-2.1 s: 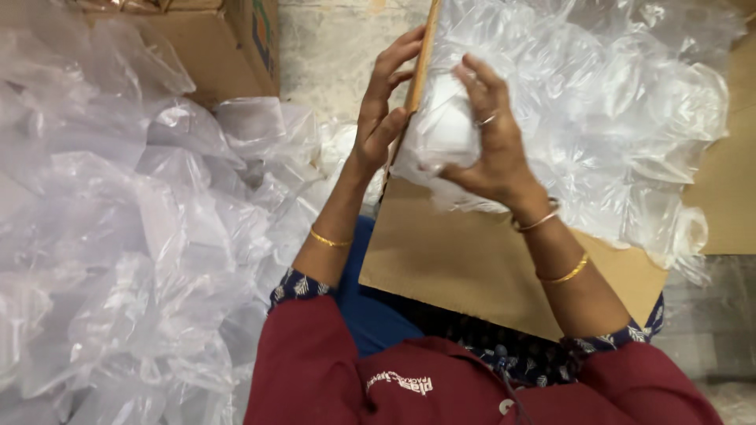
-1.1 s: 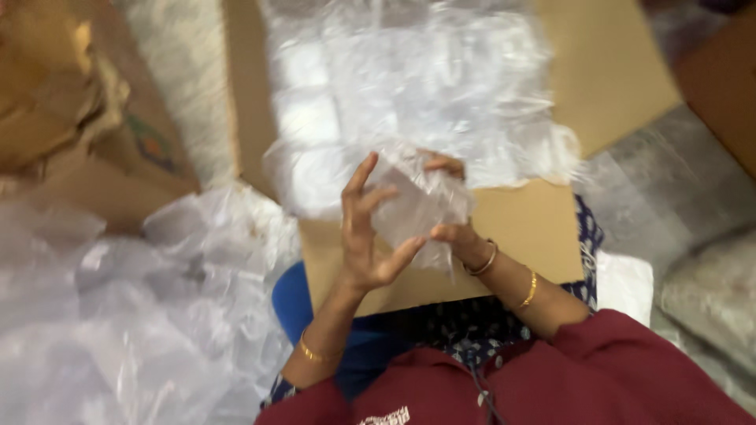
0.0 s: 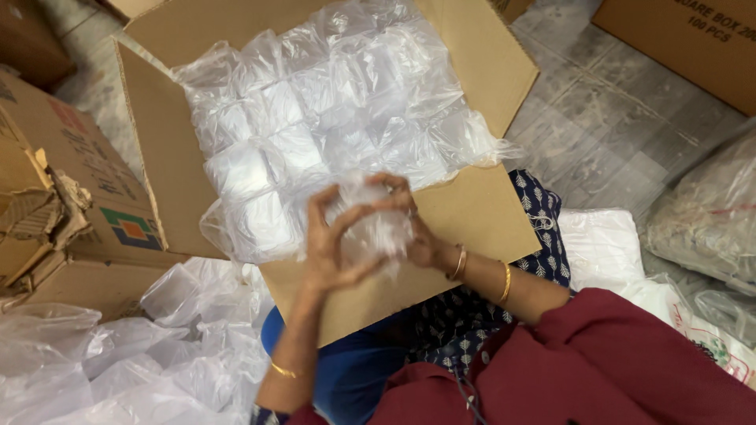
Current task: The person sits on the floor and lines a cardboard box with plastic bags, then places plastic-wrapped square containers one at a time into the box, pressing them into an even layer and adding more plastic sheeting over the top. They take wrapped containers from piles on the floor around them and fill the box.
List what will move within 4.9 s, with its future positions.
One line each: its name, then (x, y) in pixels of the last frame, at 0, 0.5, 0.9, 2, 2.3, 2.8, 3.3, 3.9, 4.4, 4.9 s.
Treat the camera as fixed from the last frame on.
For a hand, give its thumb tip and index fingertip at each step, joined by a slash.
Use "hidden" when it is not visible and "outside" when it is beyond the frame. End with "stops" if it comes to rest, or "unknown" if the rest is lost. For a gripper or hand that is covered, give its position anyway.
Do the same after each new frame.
plastic-wrapped square container: (370, 221) (330, 197) (309, 191) stops
plastic-wrapped square container: hidden hidden hidden hidden hidden hidden (202, 268) (304, 282) (382, 139) (360, 142)
plastic-wrapped square container: hidden hidden hidden hidden hidden hidden (188, 283) (285, 412) (312, 284) (365, 234)
left hand: (383, 252)/(367, 205) (358, 219)/(335, 149) (321, 193)/(272, 158) (298, 222)/(272, 209) (300, 222)/(278, 186) (282, 215)/(276, 208) (203, 274)/(168, 286) (239, 355)/(240, 313) (284, 304)/(285, 262) (349, 233)/(319, 213)
right hand: (384, 249)/(375, 203) (352, 195)/(351, 160) (325, 186)/(313, 151) (342, 195)/(315, 180) (337, 199)/(313, 182) (336, 202)/(310, 184) (346, 219)/(325, 181) (335, 277)/(281, 223) (377, 117)/(377, 101) (405, 267)/(357, 226)

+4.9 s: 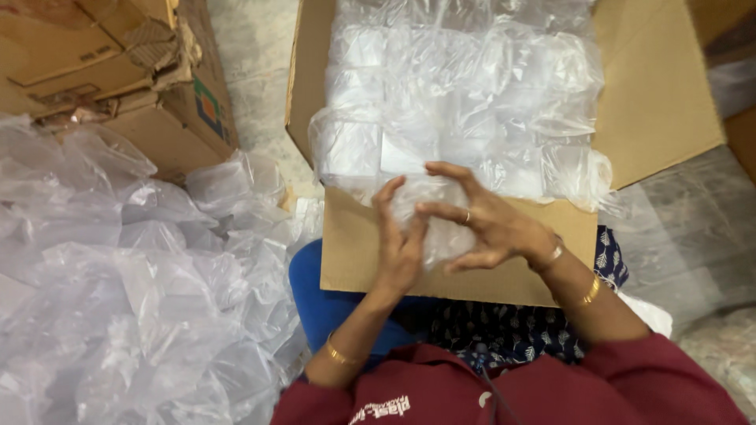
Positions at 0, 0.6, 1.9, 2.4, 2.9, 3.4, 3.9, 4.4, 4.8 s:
plastic-wrapped square container: (411, 142) (411, 142) (430, 145) (443, 154) (48, 244) hidden hidden hidden hidden
plastic-wrapped square container: (475, 132) (462, 152) (487, 110) (485, 102) (483, 88) (480, 111) (110, 247) hidden hidden
plastic-wrapped square container: hidden hidden hidden hidden hidden hidden hidden (469, 102) (439, 87)
left hand: (420, 210)/(399, 178) (379, 198)/(383, 129) (425, 190)/(415, 121) (437, 189)/(427, 132) (133, 248)/(5, 281) (252, 247)/(158, 216) (122, 294)/(11, 290) unknown
right hand: (452, 266)/(433, 207) (471, 195)/(464, 133) (473, 142)/(497, 74) (481, 124)/(493, 66) (478, 123)/(505, 69) (484, 148)/(525, 120) (322, 270)/(316, 249) (447, 128)/(453, 83) (413, 148)/(414, 96)

